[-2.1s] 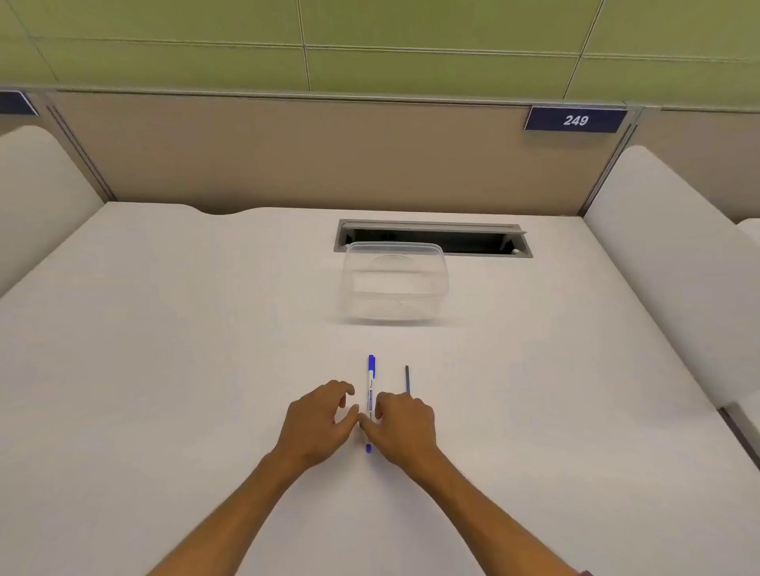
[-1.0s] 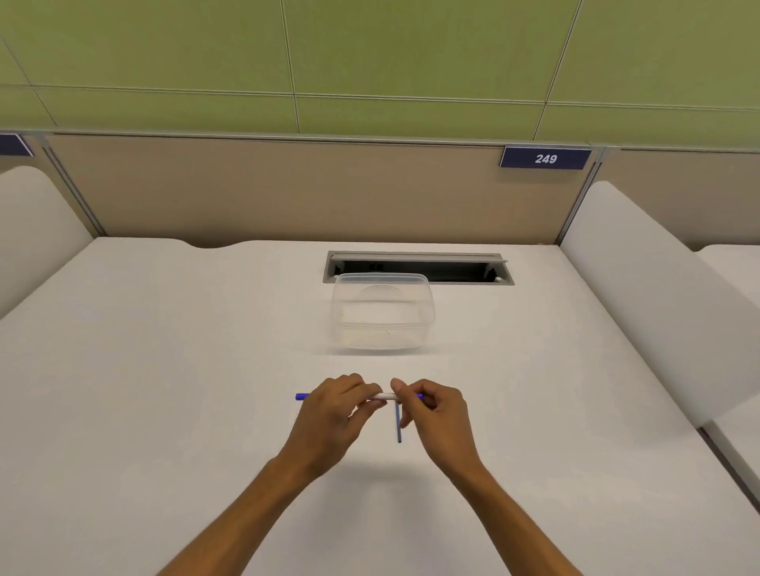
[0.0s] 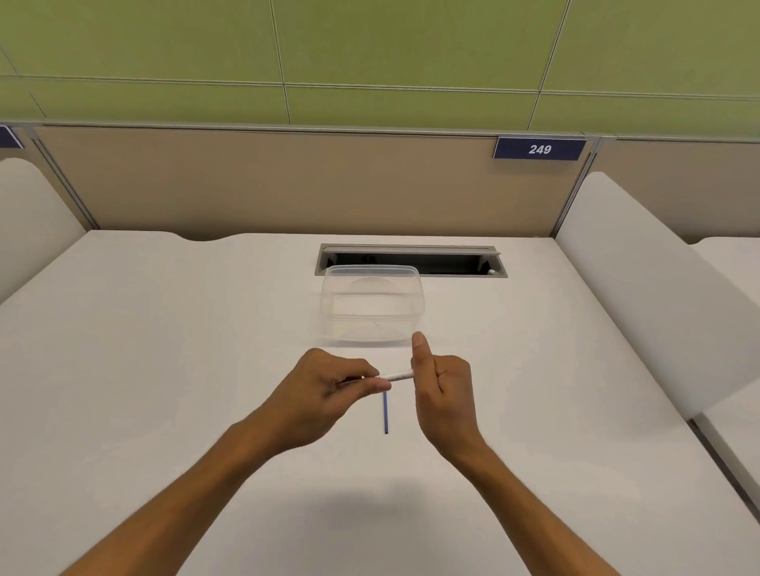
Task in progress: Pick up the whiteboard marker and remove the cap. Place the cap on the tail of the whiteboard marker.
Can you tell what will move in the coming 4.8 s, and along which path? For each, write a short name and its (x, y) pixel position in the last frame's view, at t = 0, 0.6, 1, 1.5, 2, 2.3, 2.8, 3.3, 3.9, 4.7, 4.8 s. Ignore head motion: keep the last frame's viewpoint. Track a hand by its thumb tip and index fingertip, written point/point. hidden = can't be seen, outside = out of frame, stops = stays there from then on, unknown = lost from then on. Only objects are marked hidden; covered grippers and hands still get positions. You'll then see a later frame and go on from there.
white whiteboard marker with blue cap: (361, 382) (347, 354) (345, 345) (358, 337) (345, 321) (354, 330) (334, 306) (334, 310) (325, 309) stops
left hand: (386, 379)/(379, 396) (385, 363)/(373, 354) (392, 347)/(377, 352) (403, 330)/(387, 350) (397, 325)/(382, 330) (395, 323)/(386, 350) (382, 314)/(366, 312) (381, 310)/(365, 316) (372, 313)/(353, 316) (364, 315)/(344, 313) (365, 316)/(343, 314)
right hand: (415, 337)/(437, 392) (419, 318)/(430, 379) (424, 298)/(435, 359) (433, 277)/(436, 342) (426, 268)/(442, 335) (437, 267)/(435, 323) (416, 279)/(422, 338) (418, 282)/(414, 325) (405, 285)/(401, 329) (403, 289)/(409, 336) (401, 292)/(407, 336)

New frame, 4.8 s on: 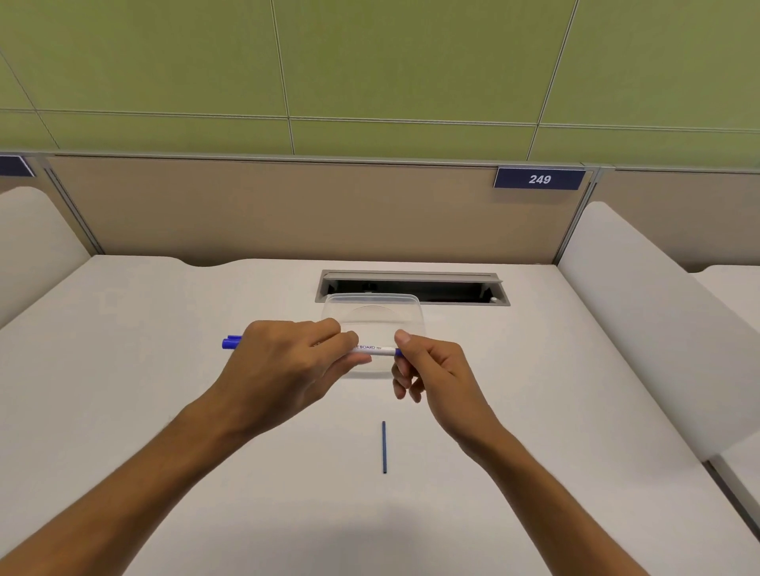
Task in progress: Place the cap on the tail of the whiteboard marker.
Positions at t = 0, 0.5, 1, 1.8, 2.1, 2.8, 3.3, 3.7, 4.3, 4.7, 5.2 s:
white whiteboard marker with blue cap: (316, 348) (317, 350) (317, 355) (318, 361) (322, 362) (320, 361) (314, 363) (311, 359) stops
left hand: (361, 358)/(339, 354) (362, 352)/(347, 356) (361, 364)/(343, 361) (365, 365)/(354, 366) (366, 360)/(361, 367) (368, 377)/(357, 369) (362, 368)/(355, 367) (360, 373)/(353, 368) (358, 365)/(352, 366) stops
right hand: (399, 331)/(405, 379) (403, 338)/(395, 355) (396, 338)/(397, 384) (398, 340)/(402, 387) (402, 347)/(399, 365) (401, 343)/(403, 388) (391, 358)/(391, 369) (394, 344)/(386, 385) (399, 343)/(389, 385) (394, 352)/(388, 376) (396, 344)/(392, 384)

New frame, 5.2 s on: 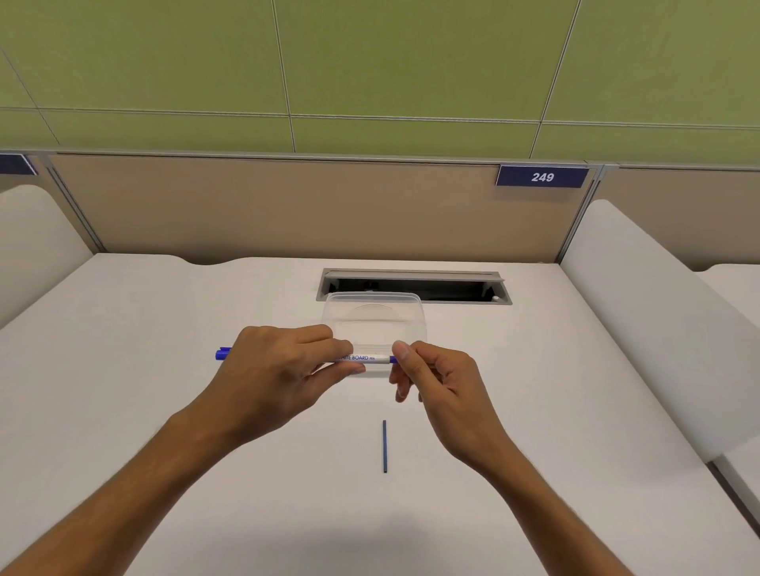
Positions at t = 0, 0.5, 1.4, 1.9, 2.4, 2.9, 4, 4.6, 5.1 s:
left hand: (356, 364)/(348, 365) (357, 361)/(351, 363) (360, 368)/(353, 368) (362, 374)/(354, 370) (359, 369)/(350, 368) (357, 366)/(349, 372) (358, 369)/(351, 370) (360, 373)/(370, 361) (349, 369)/(366, 359)
right hand: (396, 344)/(391, 384) (391, 355)/(387, 365) (391, 365)/(391, 363) (400, 347)/(396, 381) (399, 349)/(391, 374) (391, 360)/(389, 372) (391, 363)/(391, 365) (393, 348)/(390, 382) (384, 364)/(381, 355)

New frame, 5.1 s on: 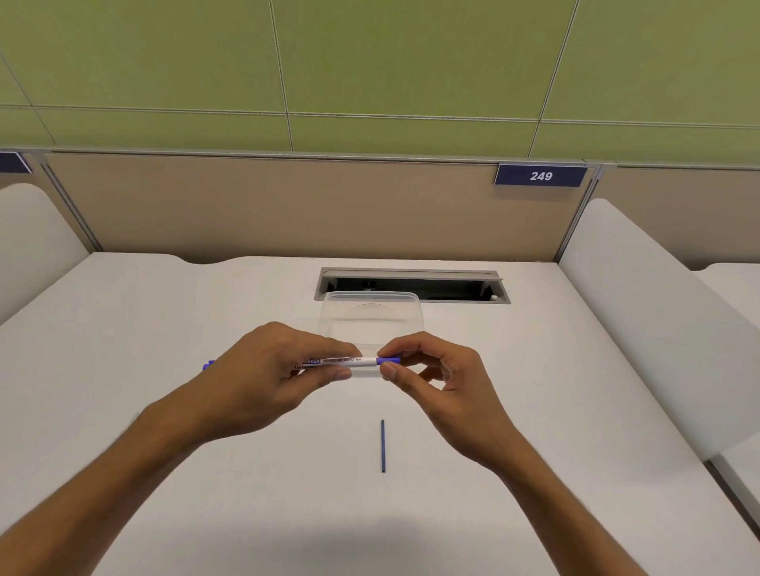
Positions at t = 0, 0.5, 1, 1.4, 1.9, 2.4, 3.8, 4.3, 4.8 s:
white whiteboard marker with blue cap: (298, 365) (296, 364) (293, 362) (296, 360) (298, 362) (299, 364) (296, 367) (292, 368) (262, 370)
short blue marker end plug: (387, 360) (383, 364) (385, 364) (383, 364) (387, 364) (384, 365) (385, 369) (381, 373) (365, 380)
left hand: (346, 370)/(364, 359) (346, 371)/(347, 373) (342, 372)/(345, 371) (346, 369)/(347, 370) (349, 371)/(348, 371) (348, 371)/(349, 374) (343, 377)/(344, 378) (340, 377)/(338, 381) (313, 383)/(314, 384)
right hand: (382, 364)/(379, 355) (387, 353)/(384, 383) (390, 348)/(386, 376) (386, 362)/(382, 371) (389, 351)/(386, 388) (387, 359)/(384, 372) (381, 373)/(381, 375) (388, 371)/(383, 379) (380, 385)/(373, 370)

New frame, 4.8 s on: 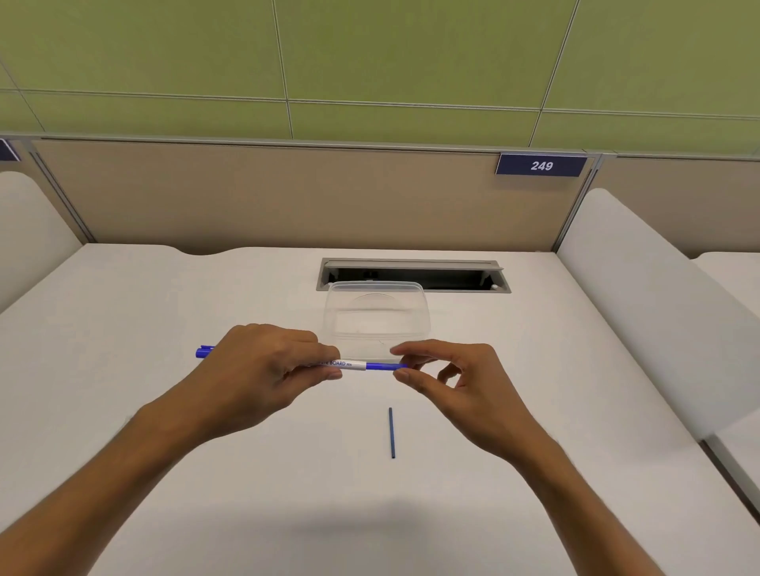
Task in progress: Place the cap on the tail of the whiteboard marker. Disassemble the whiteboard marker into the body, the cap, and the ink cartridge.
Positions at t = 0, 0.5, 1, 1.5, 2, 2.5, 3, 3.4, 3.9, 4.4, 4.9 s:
white whiteboard marker with blue cap: (284, 359) (240, 363) (239, 389) (238, 387) (250, 392) (297, 389) (331, 389) (355, 378) (334, 399) (335, 397) (318, 412)
short blue marker end plug: (385, 367) (380, 383) (366, 422) stops
left hand: (336, 370)/(335, 372) (292, 372)/(297, 374) (286, 394)/(290, 396) (284, 390)/(288, 393) (299, 394)/(299, 399) (304, 386)/(307, 388) (325, 372)/(331, 379) (297, 399)/(294, 389) (287, 458)/(277, 415) (286, 458)/(276, 418) (300, 437)/(300, 400)
right hand: (400, 372)/(393, 358) (387, 396)/(386, 395) (365, 440)/(369, 447) (362, 432)/(371, 441) (333, 405)/(340, 376) (356, 392)/(357, 383) (357, 400)/(356, 394) (352, 405)/(352, 401) (327, 422)/(329, 417) (331, 432)/(333, 428) (330, 419)/(330, 421)

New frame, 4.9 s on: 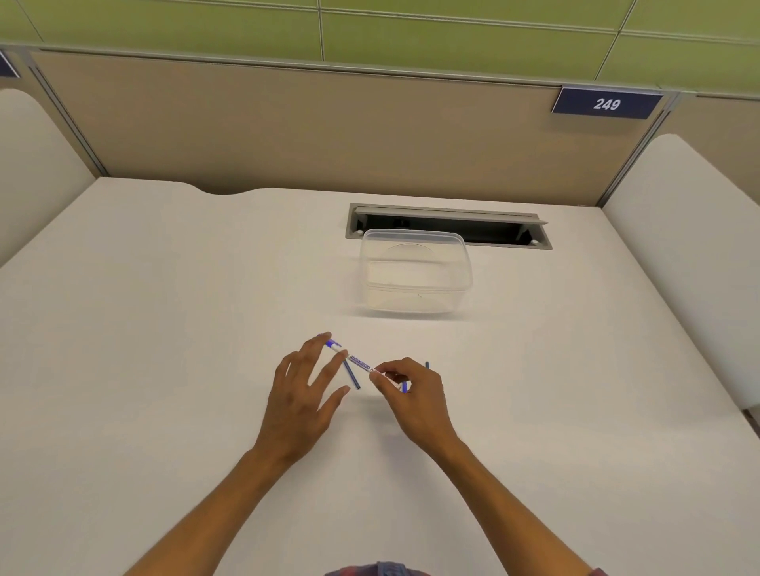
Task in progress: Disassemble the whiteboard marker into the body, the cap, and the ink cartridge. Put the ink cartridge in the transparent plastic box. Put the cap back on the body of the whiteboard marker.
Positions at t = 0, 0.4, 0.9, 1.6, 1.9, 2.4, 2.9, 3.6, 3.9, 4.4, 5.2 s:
white whiteboard marker with blue cap: (361, 363) (336, 370) (299, 365) (308, 353) (312, 353) (322, 353) (334, 361) (345, 355) (346, 356) (351, 359) (356, 363)
thin dark blue ink cartridge: (349, 371) (349, 371) (348, 365) (402, 252) (399, 279) stops
thin dark blue ink cartridge: (427, 367) (427, 367) (427, 367) (427, 367) (427, 367) (427, 367) (438, 367) (432, 356) (434, 352) (427, 347) hidden
left hand: (345, 387)/(343, 351) (327, 373)/(330, 367) (292, 368)/(296, 363) (303, 355)/(306, 350) (307, 354)/(310, 349) (317, 356)/(319, 350) (328, 362)/(334, 357) (336, 358)/(345, 351) (338, 357)/(348, 351) (345, 360)/(354, 353) (353, 369)/(359, 360)
right hand: (374, 371)/(373, 373) (371, 352)/(364, 373) (354, 368)/(357, 370) (416, 259)/(416, 262) (430, 232)/(431, 237) (431, 352)/(435, 353) (433, 376)/(435, 382) (424, 360)/(416, 356) (427, 355)/(419, 352) (425, 348)/(411, 341) (405, 334)/(399, 336)

